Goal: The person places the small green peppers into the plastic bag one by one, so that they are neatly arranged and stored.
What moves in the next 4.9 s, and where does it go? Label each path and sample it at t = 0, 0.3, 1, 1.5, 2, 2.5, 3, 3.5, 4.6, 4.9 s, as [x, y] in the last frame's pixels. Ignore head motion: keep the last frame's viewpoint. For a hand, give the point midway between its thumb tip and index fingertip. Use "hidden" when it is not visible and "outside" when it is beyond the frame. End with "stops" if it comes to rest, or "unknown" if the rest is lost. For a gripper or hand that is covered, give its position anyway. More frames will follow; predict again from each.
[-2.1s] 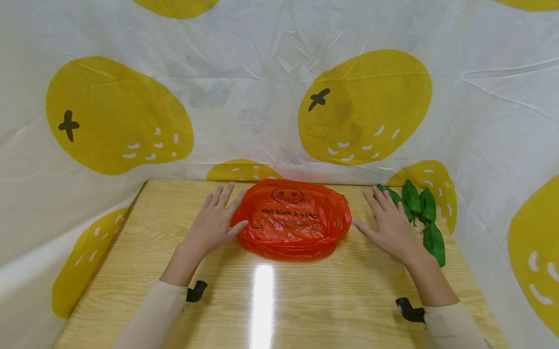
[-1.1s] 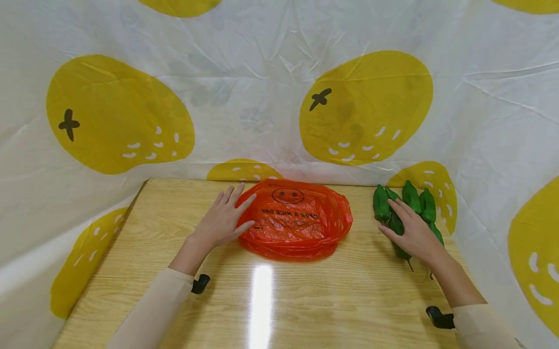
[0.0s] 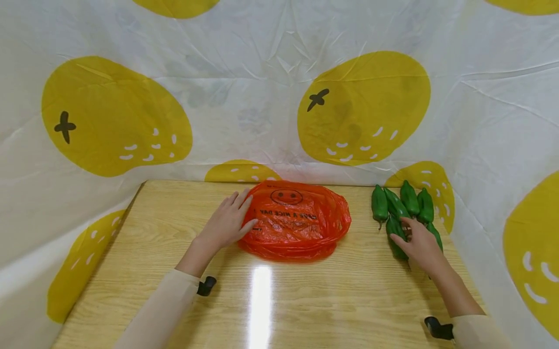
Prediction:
small green pepper: [396, 238] [396, 238] [393, 241] [392, 241] [392, 243] [391, 241] [390, 237] [391, 227] [358, 196] [347, 194]
right hand: [402, 228] [403, 230] [399, 235] [398, 237] [398, 239] [400, 237] [399, 233] [401, 223] [366, 193] [353, 191]

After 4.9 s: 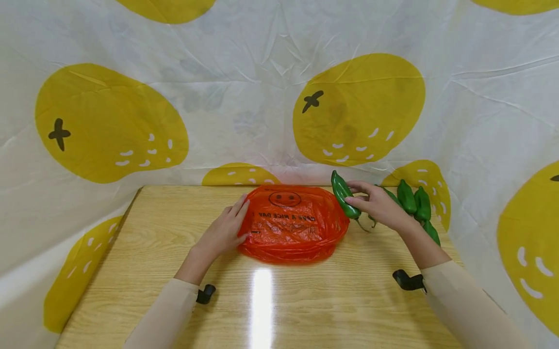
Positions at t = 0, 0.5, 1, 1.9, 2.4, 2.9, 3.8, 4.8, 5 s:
small green pepper: [345, 195] [324, 196] [307, 202] [286, 210] [275, 210] [267, 212] [262, 214] stops
right hand: [351, 191] [328, 194] [311, 201] [292, 207] [280, 208] [271, 210] [267, 212] [271, 210] [274, 209]

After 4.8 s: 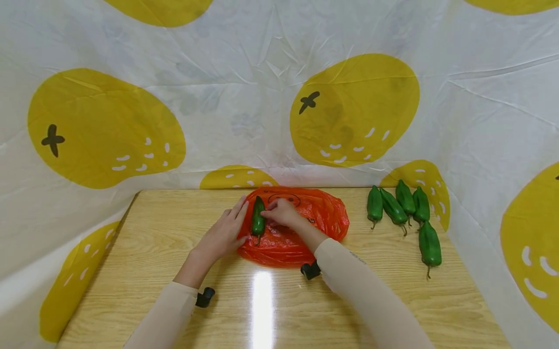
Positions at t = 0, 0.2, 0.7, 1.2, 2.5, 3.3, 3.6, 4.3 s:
right hand: [269, 213] [273, 211] [280, 211] [289, 214] [375, 212] [437, 218] [443, 228] [442, 236]

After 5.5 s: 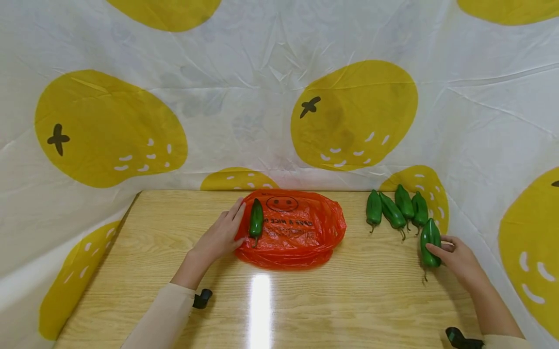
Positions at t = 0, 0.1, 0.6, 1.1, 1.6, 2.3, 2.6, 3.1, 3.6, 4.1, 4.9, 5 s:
small green pepper: [431, 243] [431, 240] [421, 227] [402, 214] [380, 203] [342, 197] [323, 198] [302, 204] [288, 211] [277, 215] [272, 216] [271, 216]
right hand: [444, 241] [443, 238] [431, 225] [411, 212] [389, 200] [348, 195] [329, 197] [305, 204] [292, 211] [282, 215] [277, 219] [277, 219]

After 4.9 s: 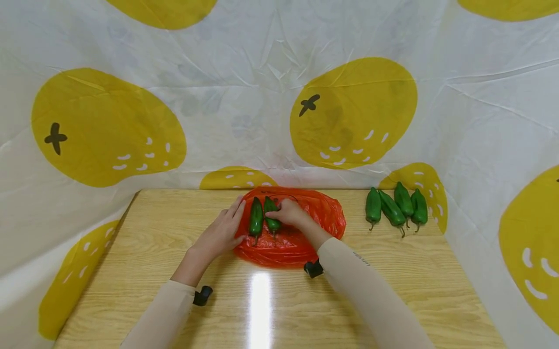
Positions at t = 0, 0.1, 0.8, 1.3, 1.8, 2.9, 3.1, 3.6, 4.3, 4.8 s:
right hand: [277, 218] [277, 218] [274, 218] [275, 216] [277, 215] [301, 205] [316, 200] [362, 191] [385, 194] [384, 197]

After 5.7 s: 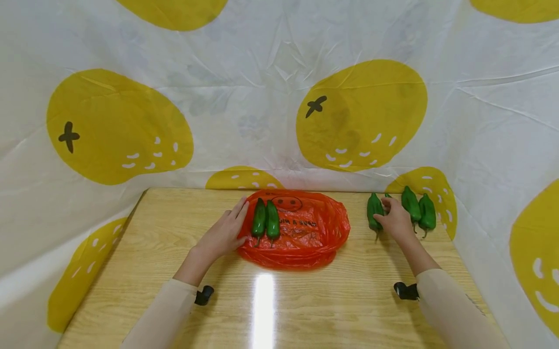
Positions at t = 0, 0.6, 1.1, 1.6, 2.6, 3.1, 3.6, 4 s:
small green pepper: [375, 211] [371, 212] [372, 212] [376, 215] [370, 203] [347, 197] [323, 197] [309, 203]
right hand: [385, 207] [380, 212] [381, 212] [385, 214] [378, 203] [355, 199] [331, 201] [317, 206]

